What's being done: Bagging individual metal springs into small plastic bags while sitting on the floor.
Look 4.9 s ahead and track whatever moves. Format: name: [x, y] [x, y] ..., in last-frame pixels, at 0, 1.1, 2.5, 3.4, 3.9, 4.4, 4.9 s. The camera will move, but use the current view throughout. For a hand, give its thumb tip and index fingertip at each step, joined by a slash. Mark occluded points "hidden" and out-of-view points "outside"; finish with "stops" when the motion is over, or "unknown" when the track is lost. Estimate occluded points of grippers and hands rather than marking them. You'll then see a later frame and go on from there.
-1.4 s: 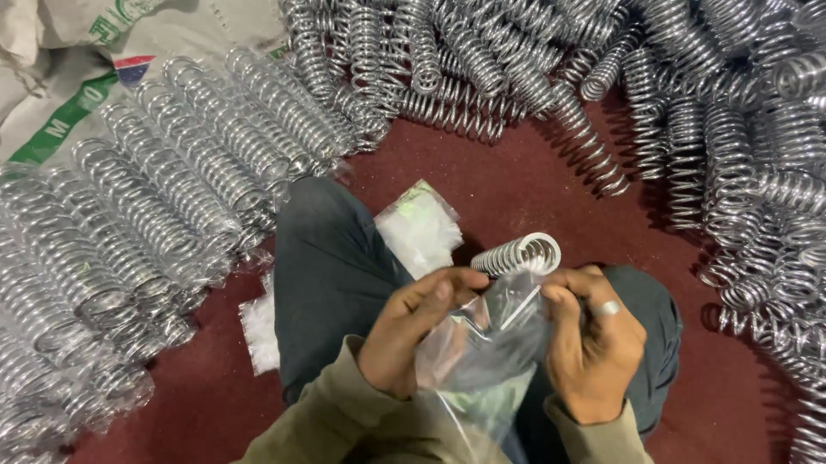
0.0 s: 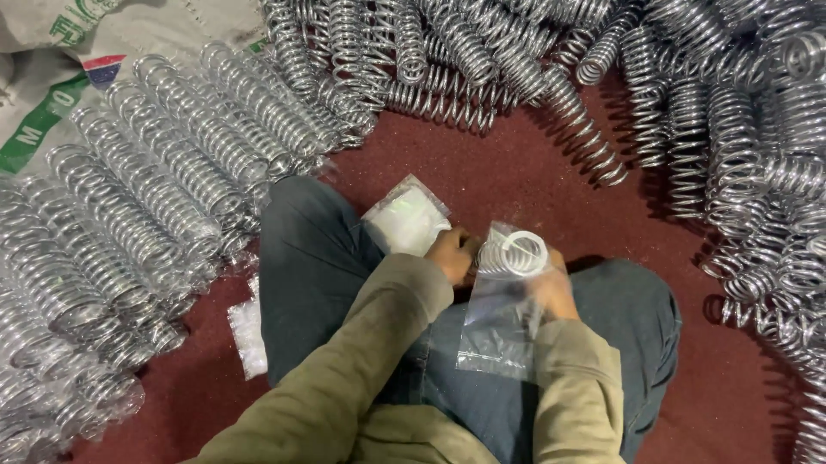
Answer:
silver coil spring: [511, 254] [515, 213] [437, 268] [72, 222] stops
clear plastic bag: [503, 299] [520, 204] [435, 263] [72, 222] stops
silver coil spring: [585, 133] [585, 133] [585, 133] [585, 133] [553, 178] [512, 236] [500, 252]
clear plastic bag: hidden hidden hidden hidden [418, 214] [396, 199] [422, 205]
left hand: [476, 241]/[477, 248] [498, 263]/[481, 235] [416, 261]/[436, 257] [333, 237]/[337, 211] [399, 208]/[382, 186] [375, 192]/[374, 186] [398, 170]/[423, 166]
right hand: [520, 271]/[525, 261] [474, 288]/[500, 247] [459, 308]/[447, 271] [560, 199]/[577, 172] [539, 243]/[571, 204] [503, 230]/[529, 213] [469, 253]/[522, 197]

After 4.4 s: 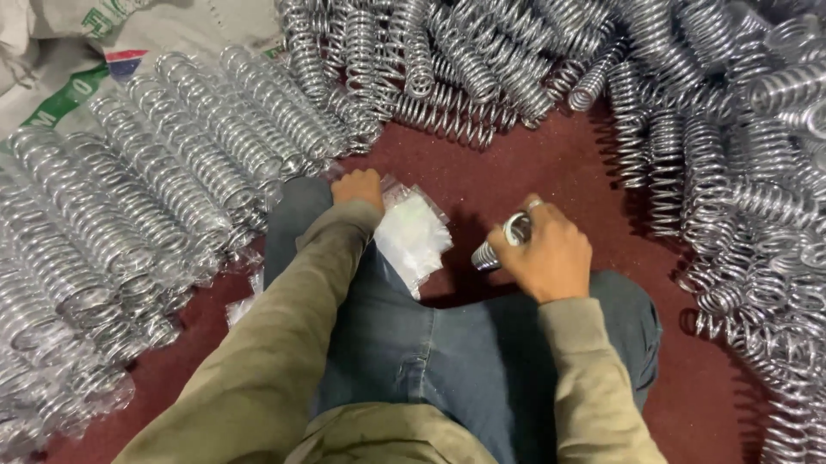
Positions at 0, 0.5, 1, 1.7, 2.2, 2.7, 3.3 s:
clear plastic bag: [391, 206] [424, 206] [472, 378] [502, 345] [495, 262] [500, 249] [508, 230]
left hand: [372, 198]/[371, 193] [403, 173]/[426, 170] [487, 323]/[490, 312] [503, 247]/[503, 253] [478, 238]/[474, 248] [459, 236]/[455, 245] [479, 274]/[483, 239]
right hand: [495, 235]/[520, 221] [467, 251]/[517, 201] [498, 315]/[508, 318] [540, 253]/[538, 255] [510, 248]/[506, 248] [502, 251]/[501, 242] [489, 288]/[491, 275]

